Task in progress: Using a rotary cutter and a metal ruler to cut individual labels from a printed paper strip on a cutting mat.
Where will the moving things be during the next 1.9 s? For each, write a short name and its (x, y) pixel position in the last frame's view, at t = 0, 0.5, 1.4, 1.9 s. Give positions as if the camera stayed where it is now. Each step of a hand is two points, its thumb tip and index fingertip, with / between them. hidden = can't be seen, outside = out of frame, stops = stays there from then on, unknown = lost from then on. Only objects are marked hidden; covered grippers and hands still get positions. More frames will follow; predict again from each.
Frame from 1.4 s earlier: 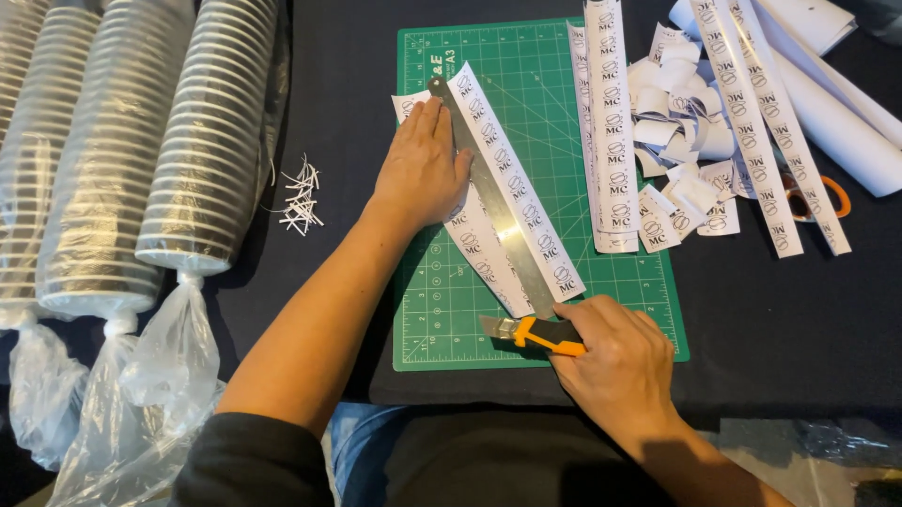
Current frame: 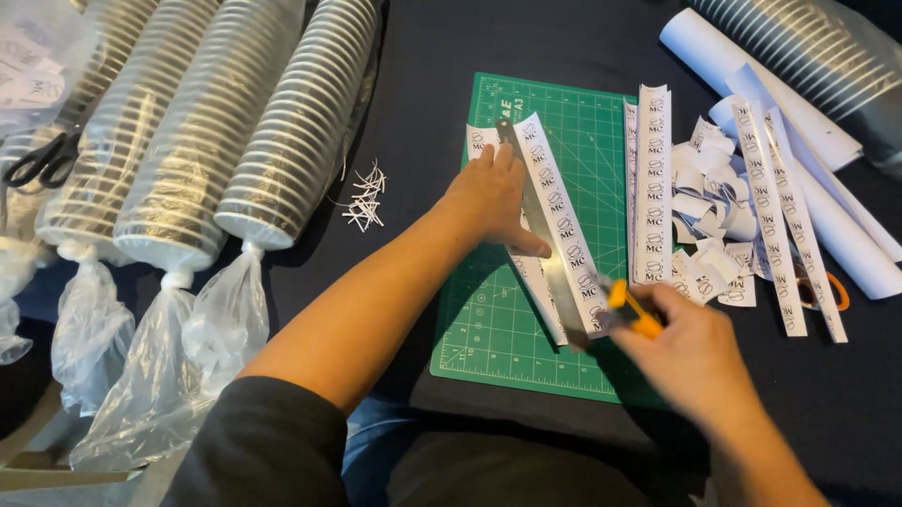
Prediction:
yellow and black utility knife: (633, 310) (544, 145) (529, 146) (537, 166)
right hand: (607, 326)/(622, 304) (545, 174)/(547, 129) (541, 171)/(527, 138) (555, 191)/(544, 181)

